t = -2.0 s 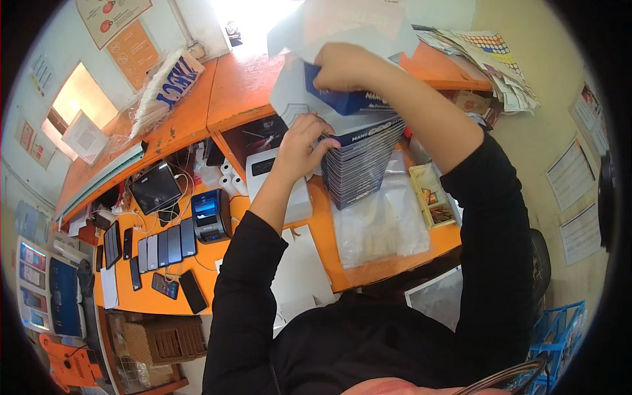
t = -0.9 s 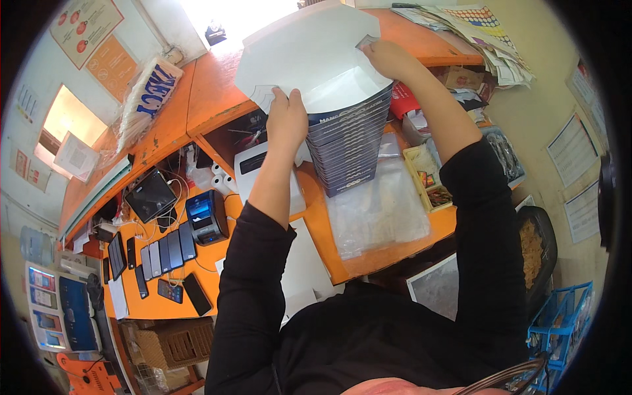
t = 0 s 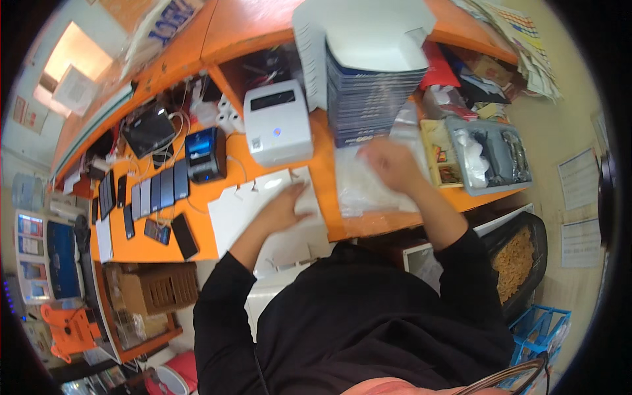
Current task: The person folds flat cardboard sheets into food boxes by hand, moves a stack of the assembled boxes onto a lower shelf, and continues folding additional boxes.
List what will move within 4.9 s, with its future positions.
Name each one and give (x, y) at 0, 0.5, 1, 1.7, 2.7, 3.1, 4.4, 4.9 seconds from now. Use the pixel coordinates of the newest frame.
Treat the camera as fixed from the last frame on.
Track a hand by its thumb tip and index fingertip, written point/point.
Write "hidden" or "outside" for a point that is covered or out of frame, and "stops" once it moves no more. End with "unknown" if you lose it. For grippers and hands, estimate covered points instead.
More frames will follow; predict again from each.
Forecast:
navy and white cardboard food box: (267, 219) (265, 223) (283, 234) (266, 228) (248, 207) (277, 223) (278, 247) (240, 242)
left hand: (312, 215)/(307, 183) (295, 247)/(296, 240) (272, 230)/(277, 232) (278, 255)/(273, 240) (270, 241)/(274, 234) (288, 248)/(284, 242) (305, 258)/(311, 257) (293, 263)/(286, 253)
right hand: (367, 155)/(364, 153) (316, 232)/(314, 228) (302, 221)/(302, 214) (325, 181)/(316, 163) (302, 232)/(296, 202) (292, 222)/(288, 219) (312, 257)/(315, 256) (285, 251)/(284, 220)

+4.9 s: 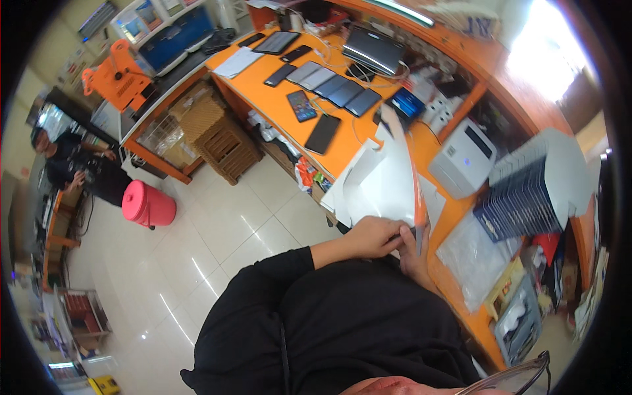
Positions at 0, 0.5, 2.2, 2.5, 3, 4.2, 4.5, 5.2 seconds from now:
navy and white cardboard food box: (387, 188) (287, 230) (314, 196) (396, 160) (569, 181) (575, 174) (574, 176) (570, 175)
navy and white cardboard food box: (377, 185) (377, 185) (377, 185) (377, 185) (377, 185) (377, 185) (377, 185) (404, 202)
left hand: (400, 241)/(402, 230) (266, 207)/(252, 192) (333, 241)/(291, 190) (374, 221)/(345, 157) (482, 215)/(499, 146) (532, 186)/(533, 180) (531, 189)/(531, 185) (426, 205)/(434, 198)
right hand: (403, 229)/(417, 211) (364, 215)/(357, 188) (402, 195)/(383, 172) (425, 208)/(430, 176) (504, 224)/(533, 191) (548, 176)/(550, 179) (542, 169)/(541, 176) (402, 254)/(405, 249)

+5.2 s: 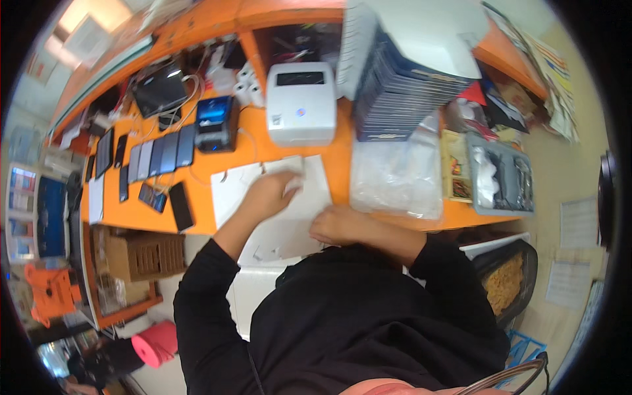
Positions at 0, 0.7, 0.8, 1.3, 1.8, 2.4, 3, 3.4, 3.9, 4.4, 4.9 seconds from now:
navy and white cardboard food box: (276, 209) (276, 204) (281, 198) (283, 193) (284, 174) (255, 198) (219, 208) (212, 236) (196, 275) (230, 261) (241, 268)
left hand: (298, 191)/(300, 178) (276, 220)/(277, 220) (257, 212)/(264, 216) (246, 218)/(248, 222) (275, 251)/(270, 253) (226, 228)/(239, 211) (234, 249)/(243, 243) (162, 354)/(158, 346) outside (223, 310)/(222, 297) (254, 309)/(248, 293)
right hand: (322, 242)/(323, 233) (306, 220)/(308, 210) (310, 218)/(315, 200) (278, 213)/(281, 207) (344, 156)/(331, 142) (305, 292)/(272, 257) (260, 259)/(244, 237) (219, 231)/(209, 218) (198, 268)/(186, 256) (222, 285)/(204, 264) (240, 296)/(237, 298)

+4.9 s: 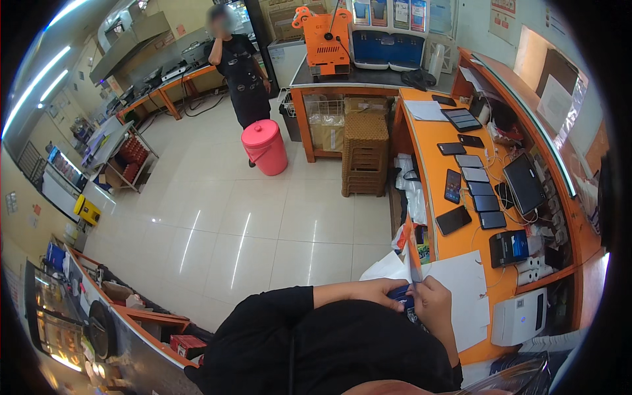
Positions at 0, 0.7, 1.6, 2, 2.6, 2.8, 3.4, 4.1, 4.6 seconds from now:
navy and white cardboard food box: (403, 276) (452, 284) (438, 314) (514, 311) hidden hidden hidden hidden hidden
left hand: (403, 304)/(411, 296) (433, 243)/(438, 221) (415, 296)/(413, 285) (455, 315)/(468, 283) unknown
right hand: (416, 291)/(416, 289) (461, 314)/(471, 297) (449, 333)/(464, 323) (504, 368)/(519, 350) unknown

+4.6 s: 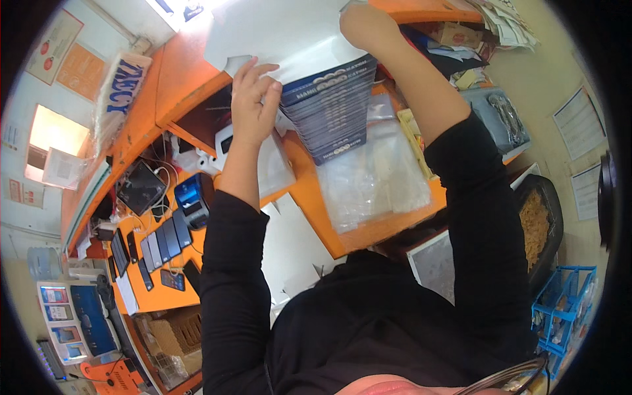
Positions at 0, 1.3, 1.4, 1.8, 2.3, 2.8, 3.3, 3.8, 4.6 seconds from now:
navy and white cardboard food box: (296, 39) hidden hidden hidden hidden hidden (299, 73) stops
left hand: (278, 84)/(276, 87) (271, 261)/(265, 255) stops
right hand: (350, 26)/(353, 26) (354, 149)/(342, 139) (354, 149)/(342, 139) (353, 145)/(341, 133) (353, 142)/(339, 128) (351, 136)/(337, 123) (351, 132)/(336, 118) (349, 127)/(335, 113) (350, 118)/(333, 103)

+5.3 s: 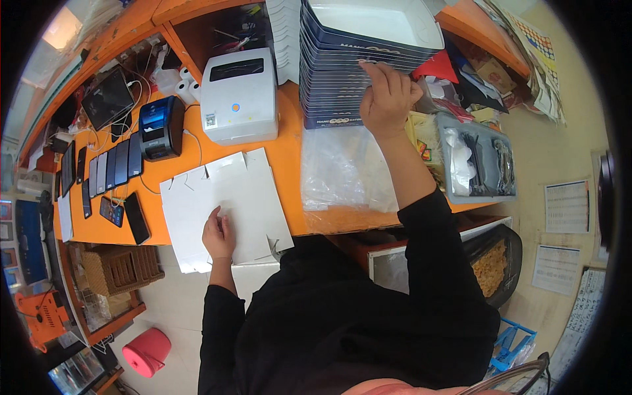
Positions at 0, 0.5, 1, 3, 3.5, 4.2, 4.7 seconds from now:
navy and white cardboard food box: (225, 209) (225, 209) (225, 209) (196, 199) (173, 186) (178, 195) (207, 217)
left hand: (224, 217)/(219, 209) (235, 222)/(224, 210) (246, 262)/(242, 237) (170, 238)/(171, 223) (176, 201)/(185, 186) (210, 226)/(220, 219) (213, 281)/(209, 276)
right hand: (374, 86)/(362, 65) (381, 79)/(371, 58) (388, 74)/(378, 47) (240, 203)/(231, 177) (213, 263)/(196, 237) (225, 246)/(214, 224) (206, 238)/(195, 231)

